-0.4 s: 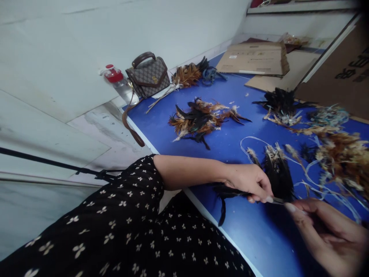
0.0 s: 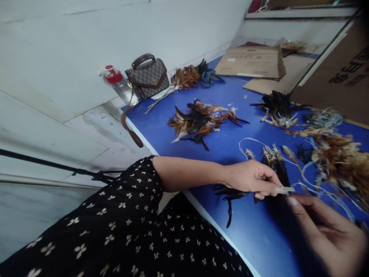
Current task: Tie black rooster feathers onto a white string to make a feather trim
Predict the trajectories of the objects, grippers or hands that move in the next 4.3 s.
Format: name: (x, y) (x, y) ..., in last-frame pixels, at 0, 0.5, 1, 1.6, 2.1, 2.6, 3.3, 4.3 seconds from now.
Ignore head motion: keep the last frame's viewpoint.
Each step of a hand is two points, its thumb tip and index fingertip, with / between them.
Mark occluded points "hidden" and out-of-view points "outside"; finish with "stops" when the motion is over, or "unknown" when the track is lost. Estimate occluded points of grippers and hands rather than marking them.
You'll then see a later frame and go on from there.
small bunch of black rooster feathers: (249, 192) (251, 198) (253, 199) (250, 202) (250, 199) (249, 199) (247, 198) (259, 194)
left hand: (292, 202)/(280, 194) (280, 220)/(282, 215) (281, 198)/(275, 194) (280, 220)/(272, 213) (300, 193)/(277, 189) (292, 194)/(280, 189) (277, 192)/(283, 185) (285, 190)/(281, 179)
right hand: (286, 202)/(288, 200) (288, 207)/(291, 203) (276, 201)/(275, 199) (282, 207)/(282, 208) (277, 198)/(291, 185) (283, 197)/(288, 186) (278, 198)/(277, 190) (292, 190)/(299, 188)

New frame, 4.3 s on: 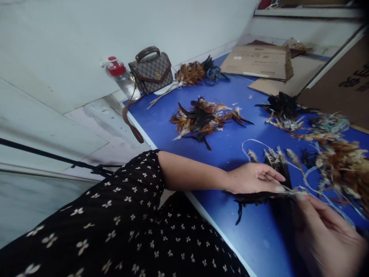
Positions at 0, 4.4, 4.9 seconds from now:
small bunch of black rooster feathers: (261, 197) (264, 227) (261, 221)
left hand: (289, 195)/(284, 183) (284, 221)/(281, 204) (284, 214)/(274, 196)

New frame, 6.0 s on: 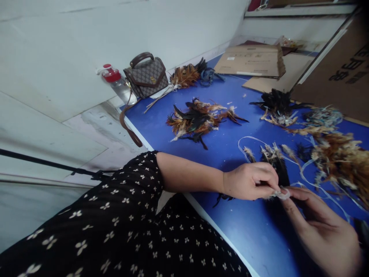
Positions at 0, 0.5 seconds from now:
small bunch of black rooster feathers: (249, 193) (259, 202)
left hand: (277, 198)/(275, 196) (282, 193)/(267, 181)

